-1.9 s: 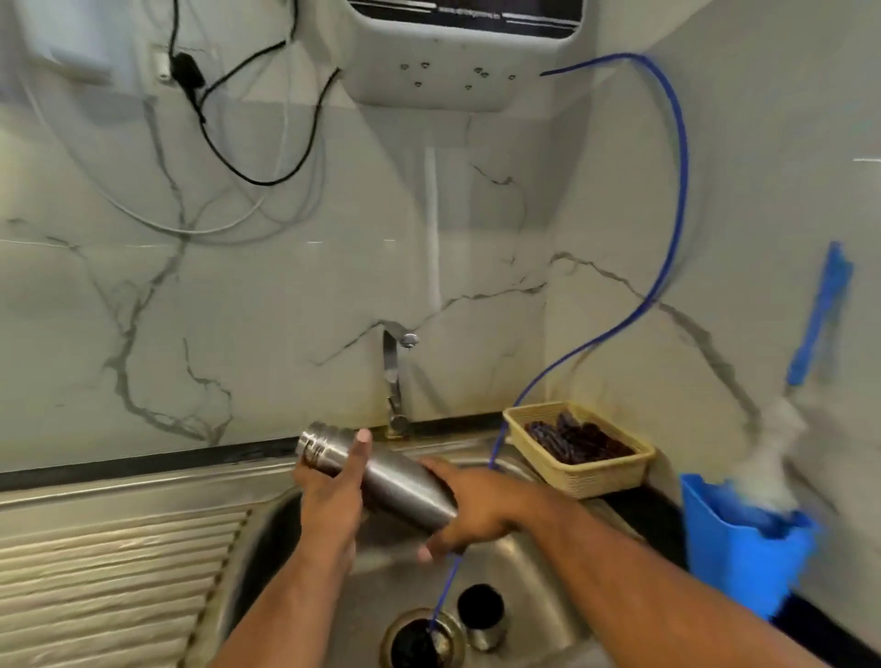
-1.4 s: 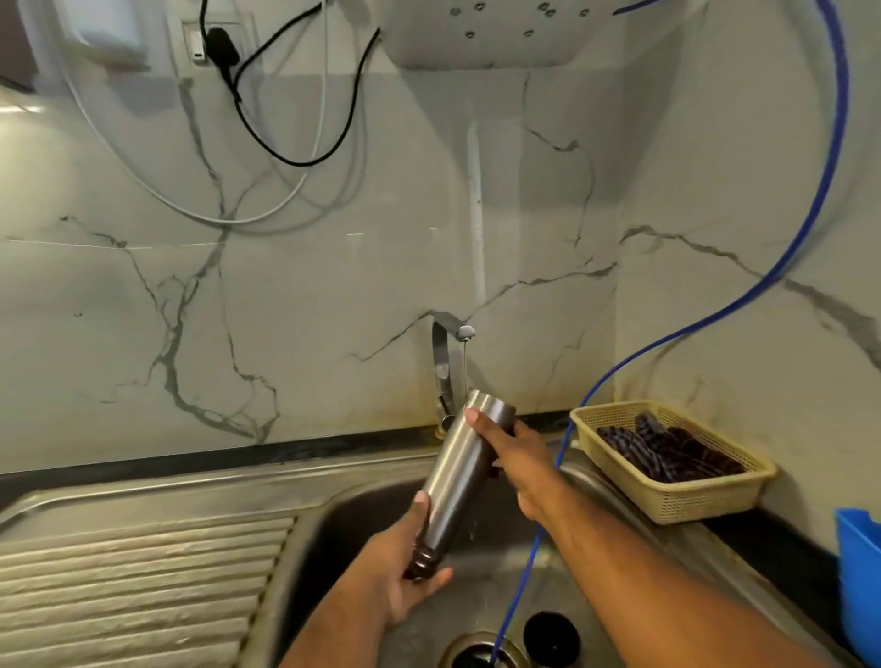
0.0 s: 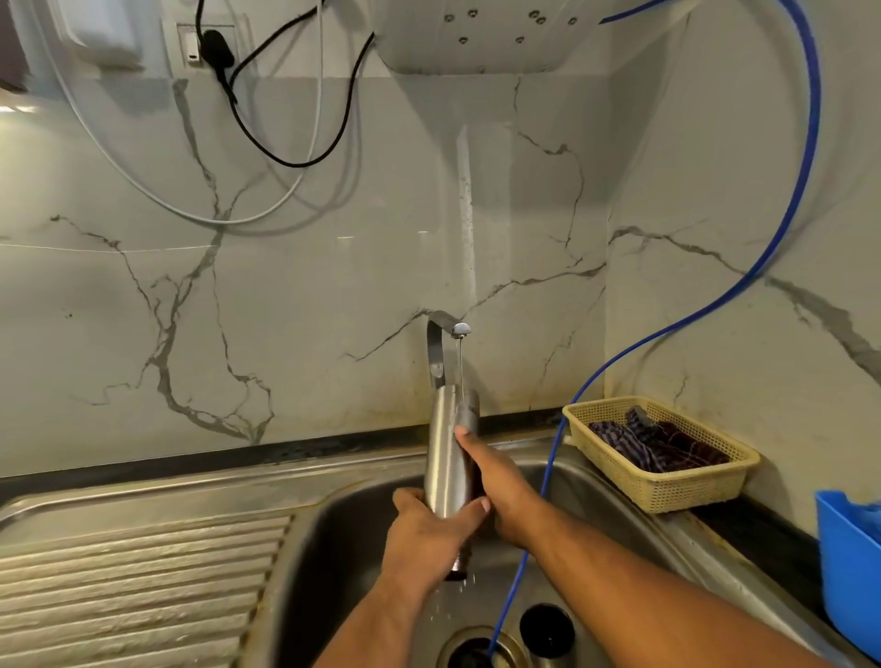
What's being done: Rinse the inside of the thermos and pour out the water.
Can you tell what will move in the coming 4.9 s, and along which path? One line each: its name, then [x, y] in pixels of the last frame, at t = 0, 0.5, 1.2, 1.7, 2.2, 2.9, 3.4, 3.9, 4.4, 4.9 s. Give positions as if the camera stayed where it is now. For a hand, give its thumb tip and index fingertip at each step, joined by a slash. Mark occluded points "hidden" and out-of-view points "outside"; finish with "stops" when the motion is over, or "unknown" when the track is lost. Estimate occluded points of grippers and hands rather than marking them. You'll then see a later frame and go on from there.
stainless steel thermos: [452, 475] [457, 471] [463, 454] [470, 460] [461, 460] [463, 458] [471, 458] [448, 456] [464, 501] [466, 514]
left hand: [485, 501]/[432, 499] [490, 490]/[455, 477] [494, 511]/[443, 460] [501, 524]/[450, 469] [479, 531]/[442, 475] [472, 530]/[445, 480] [462, 532]/[433, 482] [440, 462]/[404, 448] [446, 468]/[425, 465] [429, 491]/[419, 509]
right hand: [456, 436]/[453, 453] [468, 410]/[447, 441] [454, 409]/[471, 413] [461, 409]/[477, 415] [440, 427]/[470, 402] [440, 439]/[470, 397] [453, 428]/[489, 396] [487, 430]/[496, 463] [434, 500]/[464, 474] [435, 514]/[463, 479]

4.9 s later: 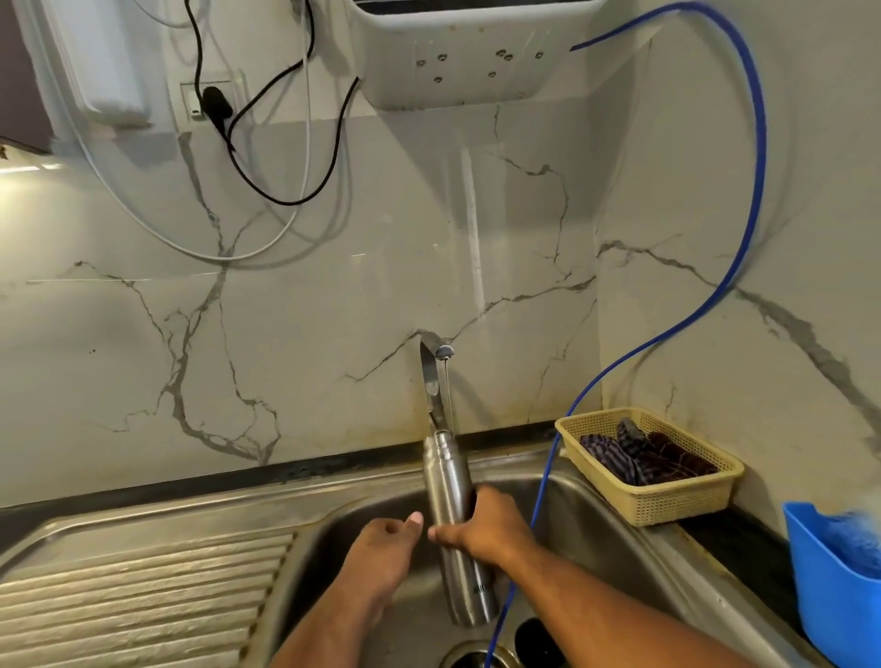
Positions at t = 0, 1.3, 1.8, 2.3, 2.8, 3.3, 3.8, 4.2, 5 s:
stainless steel thermos: [457, 529] [459, 525] [458, 522] [458, 523] [455, 507] [453, 492] [445, 531] [449, 487] [409, 497]
left hand: [417, 508]/[410, 525] [415, 449]/[438, 395] [418, 448]/[435, 398] [420, 452]/[433, 400] [406, 498]/[396, 455] [462, 590]/[412, 550] [456, 600]/[425, 537] [424, 556]/[389, 493] [407, 449]/[364, 408]
right hand: [426, 530]/[455, 494] [434, 531]/[461, 496] [435, 527]/[463, 493] [433, 529]/[462, 491] [432, 518]/[460, 485] [432, 511]/[462, 478] [420, 525]/[450, 491] [513, 430]/[524, 437] [452, 515]/[432, 586]

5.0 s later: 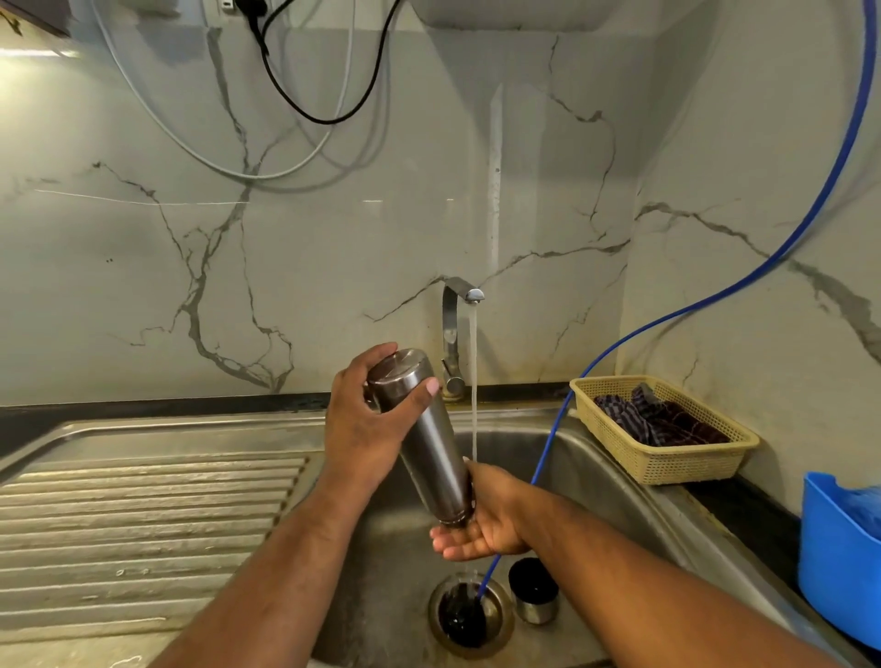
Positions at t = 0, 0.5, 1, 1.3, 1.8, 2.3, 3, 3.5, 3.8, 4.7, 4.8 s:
stainless steel thermos: [427, 435] [455, 449] [463, 471] [465, 486] [467, 483] [473, 455] [464, 462] [446, 494] [437, 471] [452, 502] [452, 479]
left hand: [434, 387]/[392, 343] [454, 496]/[434, 468] [448, 506]/[442, 476] [429, 496]/[422, 465] [405, 489]/[417, 458] [395, 489]/[413, 457] [382, 473]/[398, 449] [390, 471]/[398, 459] [392, 467]/[399, 461] [401, 470]/[409, 458] [402, 490]/[412, 458]
right hand: [463, 458]/[437, 520] [458, 416]/[510, 387] [438, 452]/[472, 421] [437, 464]/[473, 428] [440, 458]/[475, 426] [449, 454]/[480, 425] [437, 458]/[466, 420] [414, 482]/[440, 448] [405, 460]/[436, 420] [416, 478]/[445, 445] [415, 470]/[446, 437]

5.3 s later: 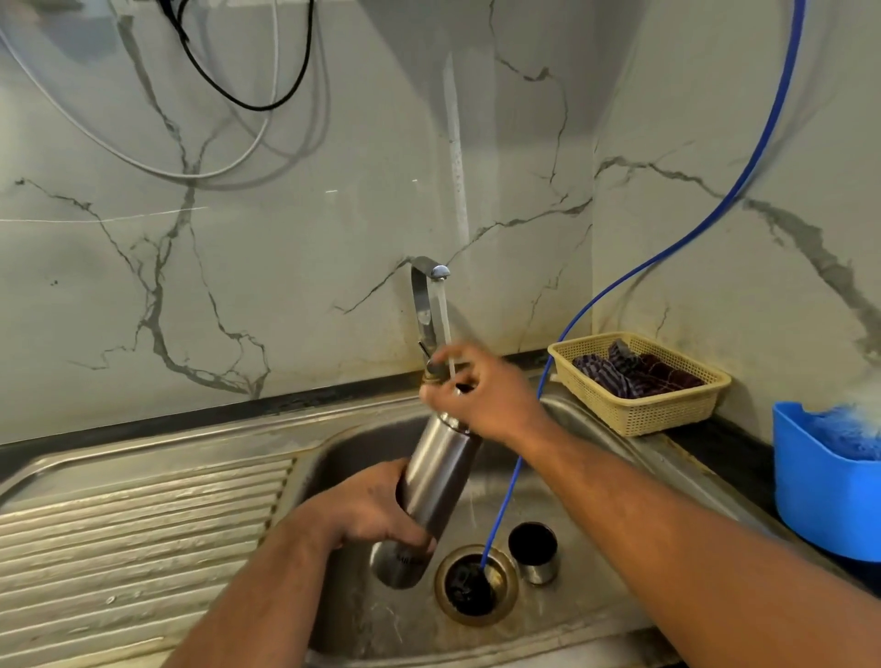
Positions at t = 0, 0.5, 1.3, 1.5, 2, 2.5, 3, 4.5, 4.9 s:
stainless steel thermos: [429, 493] [466, 465] [449, 519] [447, 470] [423, 403] [423, 440] [403, 409] [299, 393] [176, 366]
left hand: [435, 549]/[436, 482] [404, 505]/[394, 472] [372, 460]/[388, 463] [397, 454]/[412, 514] [401, 364]/[361, 338] [450, 386]/[400, 332] [440, 419]/[395, 372] [333, 390]/[290, 369] [213, 361]/[169, 350]
right hand: [416, 392]/[434, 360] [431, 364]/[444, 377] [417, 398]/[442, 426] [453, 342]/[460, 376] [483, 453]/[456, 470] [448, 477]/[432, 506] [401, 468]/[399, 427] [376, 520]/[383, 496] [362, 515]/[366, 493]

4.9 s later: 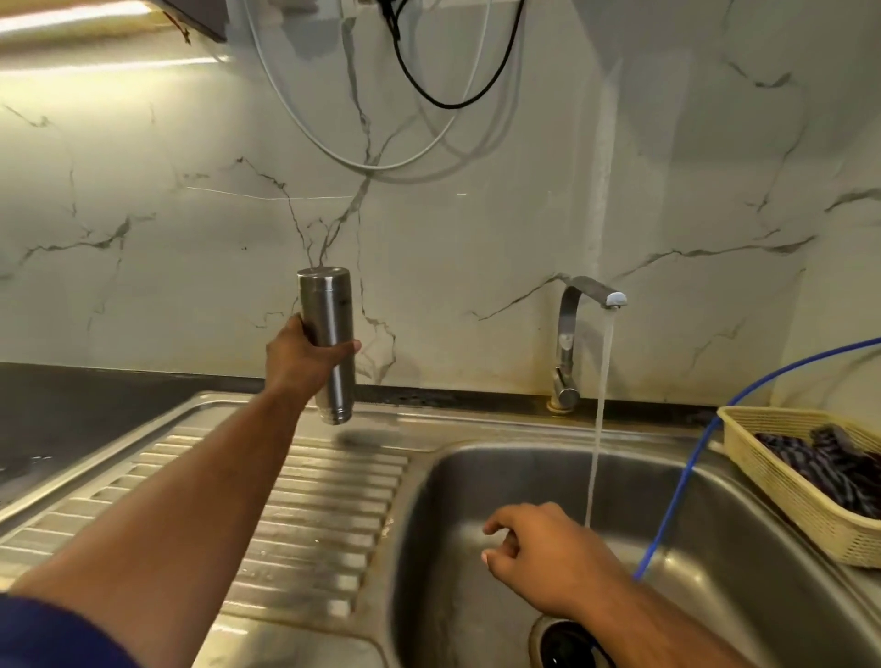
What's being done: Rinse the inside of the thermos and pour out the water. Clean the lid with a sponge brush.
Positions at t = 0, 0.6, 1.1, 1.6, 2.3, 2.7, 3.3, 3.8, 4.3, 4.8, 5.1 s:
stainless steel thermos: [329, 343] [285, 358] stops
steel thermos lid with black interior: [665, 664] [665, 664] [665, 664] [665, 664] [665, 664] [665, 664] [668, 615] [601, 488] [593, 489] [583, 473] [571, 456]
left hand: [360, 345]/[325, 326] [315, 358]/[275, 347] [417, 360]/[355, 309] [611, 489]/[602, 475] [614, 573]/[601, 545] [612, 571]/[602, 548] [577, 542]/[572, 524] [532, 452]/[548, 434] [551, 410]/[557, 361] [558, 436]/[565, 382] [604, 476]/[582, 416]
right hand: [480, 549]/[482, 522] [480, 553]/[483, 524] [494, 552]/[496, 522] [599, 486]/[591, 465] [829, 534]/[805, 510] [691, 634]/[672, 579] [653, 636]/[675, 612] [584, 510]/[597, 482] [589, 507]/[588, 471] [580, 469]/[581, 466] [595, 441]/[545, 485]

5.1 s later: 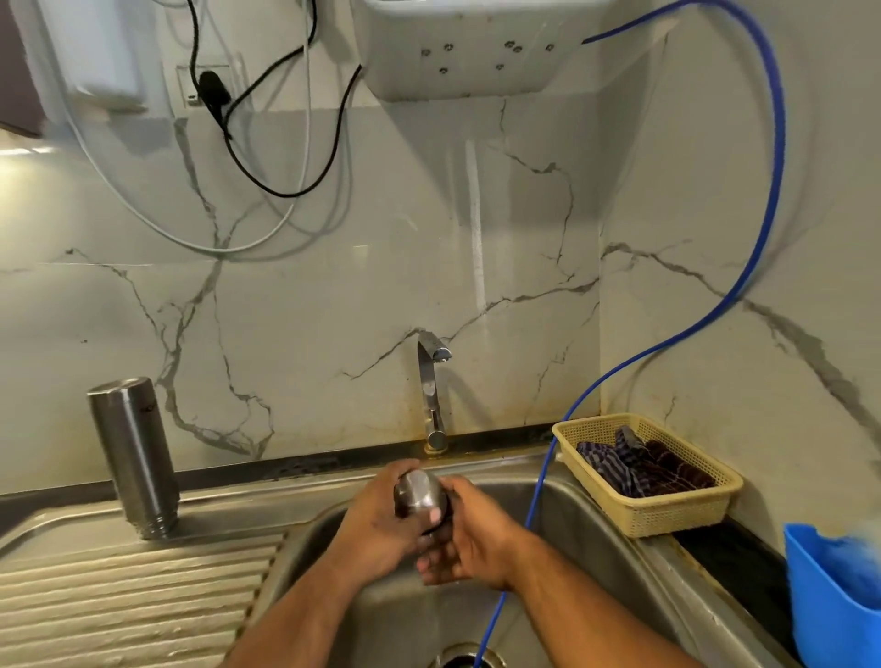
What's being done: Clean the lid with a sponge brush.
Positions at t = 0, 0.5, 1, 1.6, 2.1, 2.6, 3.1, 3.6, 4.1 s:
steel thermos lid with black interior: [420, 497] [415, 528] [466, 590] [452, 588] [439, 579] [425, 572] [361, 530] [350, 513] [362, 511]
blue and white sponge brush: [859, 554] [859, 554] [859, 554] outside outside outside [524, 495] [466, 523] [474, 522]
left hand: [443, 510]/[424, 459] [449, 546]/[426, 506] [502, 601]/[471, 557] [486, 595]/[457, 551] [471, 585]/[440, 541] [458, 573]/[432, 549] [334, 484]/[386, 520] [329, 487]/[364, 504] [343, 495]/[371, 493]
right hand: [442, 478]/[407, 528] [496, 566]/[496, 549] [785, 526]/[689, 483] outside/[842, 435] outside/[854, 392] outside/[857, 395] [471, 508]/[451, 457] [430, 521]/[420, 472] [432, 515]/[429, 461]

